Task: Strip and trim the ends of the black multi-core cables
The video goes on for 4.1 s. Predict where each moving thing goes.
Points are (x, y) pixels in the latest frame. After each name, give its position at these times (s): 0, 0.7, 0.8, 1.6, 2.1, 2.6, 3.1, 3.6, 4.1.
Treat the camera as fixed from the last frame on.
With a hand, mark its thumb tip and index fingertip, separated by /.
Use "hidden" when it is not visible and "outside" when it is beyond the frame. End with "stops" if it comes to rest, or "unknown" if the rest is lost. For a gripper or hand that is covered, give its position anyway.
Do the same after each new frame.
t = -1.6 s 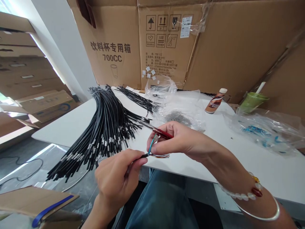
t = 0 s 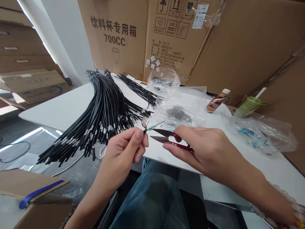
red-handled thread snips: (171, 138) (170, 138) (170, 137) (171, 137) (165, 133) (169, 120) (169, 123) (161, 150) (182, 118)
black multi-core cable: (142, 134) (143, 136) (144, 136) (147, 138) (145, 132) (139, 128) (142, 133) (147, 134) (153, 148)
blue foil scrap: (158, 125) (158, 127) (159, 128) (161, 131) (158, 125) (150, 119) (156, 126) (159, 137) (166, 136)
left hand: (143, 130)/(147, 148) (144, 130)/(148, 150) (145, 131)/(150, 151) (145, 135)/(147, 155) (143, 131)/(147, 147) (137, 124)/(143, 139) (144, 131)/(133, 149) (145, 137)/(149, 140) (155, 146)/(159, 159)
right hand: (167, 145)/(180, 149) (165, 143)/(179, 149) (166, 142)/(181, 150) (166, 141)/(183, 149) (163, 138)/(177, 144) (145, 128)/(151, 124) (147, 128)/(149, 131) (166, 141)/(151, 135) (164, 151)/(168, 146)

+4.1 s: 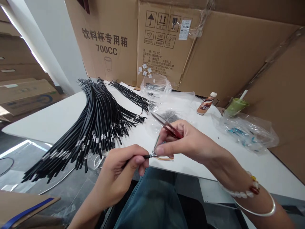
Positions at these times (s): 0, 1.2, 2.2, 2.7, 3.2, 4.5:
red-handled thread snips: (168, 127) (190, 188) (214, 107) (261, 124) (247, 121) (183, 141)
black multi-core cable: (143, 157) (147, 160) (123, 140) (148, 140) (167, 141) (158, 148)
blue foil scrap: (156, 144) (167, 160) (204, 105) hidden hidden hidden
left hand: (146, 154)/(150, 167) (141, 159)/(149, 159) (127, 140)/(128, 141) unknown
right hand: (152, 159)/(157, 154) (167, 172)/(173, 188) (205, 104)/(202, 105) (258, 119)/(258, 122) (250, 117)/(251, 118) (166, 139)/(163, 143)

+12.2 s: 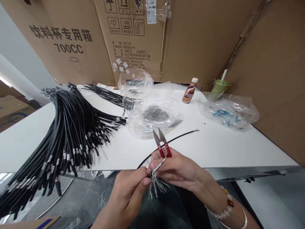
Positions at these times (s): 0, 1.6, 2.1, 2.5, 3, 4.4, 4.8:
red-handled thread snips: (163, 144) (141, 202) (162, 190) (144, 198) (164, 145) (156, 105) (154, 103)
black multi-core cable: (155, 151) (158, 147) (160, 147) (157, 147) (150, 152) (168, 137) (167, 139)
left hand: (150, 174)/(144, 194) (137, 167)/(141, 177) (134, 165)/(134, 181) (137, 166)/(142, 177) (139, 145)/(140, 158) (151, 107)/(151, 115) (151, 107)/(147, 108)
right hand: (149, 171)/(157, 169) (143, 174)/(137, 164) (146, 161)/(152, 155) (146, 165)/(141, 159) (155, 142)/(151, 138) (149, 106)/(161, 111) (149, 104)/(159, 108)

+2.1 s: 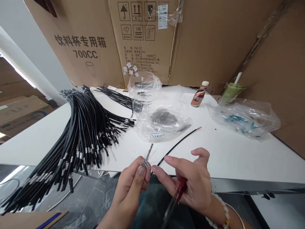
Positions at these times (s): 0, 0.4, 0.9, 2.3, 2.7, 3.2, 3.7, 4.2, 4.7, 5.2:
red-handled thread snips: (176, 198) (157, 205) (176, 150) (165, 108) (163, 106) (165, 97) (165, 98) (163, 101) (164, 98) (168, 106)
black multi-core cable: (171, 151) (168, 151) (160, 156) (176, 141) stops
left hand: (145, 168)/(144, 184) (147, 170)/(152, 181) (149, 148)/(150, 161) (161, 110)/(160, 117) (160, 110)/(156, 111) (157, 111)/(153, 111) (158, 114)/(154, 112) stops
right hand: (158, 165)/(164, 160) (158, 170)/(153, 163) (166, 146)/(162, 142) (158, 108)/(170, 114) (157, 107)/(167, 110) (160, 100)/(171, 105) (159, 103)/(169, 104) (158, 106)/(168, 106) (158, 101)/(170, 104) (163, 108)/(174, 108)

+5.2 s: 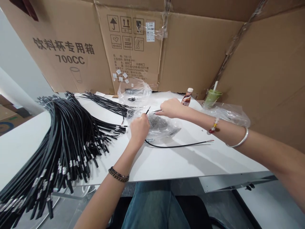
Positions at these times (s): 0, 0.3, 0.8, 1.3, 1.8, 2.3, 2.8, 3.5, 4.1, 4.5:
red-handled thread snips: (159, 111) (154, 110) (153, 112) (154, 111) (152, 112) (153, 111) (152, 111) (158, 106) (187, 141) (209, 191)
black multi-core cable: (170, 147) (170, 148) (168, 149) (169, 149) (168, 152) (167, 152) (168, 157) (168, 158) (162, 170) (169, 166)
left hand: (149, 119)/(144, 118) (149, 120)/(144, 119) (150, 120)/(145, 120) (150, 117)/(146, 118) (149, 116)/(147, 117) (149, 116)/(146, 118) (149, 113)/(148, 117) (147, 111)/(147, 116) (150, 157)/(159, 166) (168, 183)/(177, 189)
right hand: (155, 114)/(166, 114) (150, 112)/(159, 114) (149, 114)/(157, 115) (152, 111)/(158, 118) (148, 111)/(155, 119) (149, 109)/(158, 116) (147, 110)/(156, 118) (154, 105)/(160, 114) (187, 142)/(194, 156) (206, 181)/(195, 188)

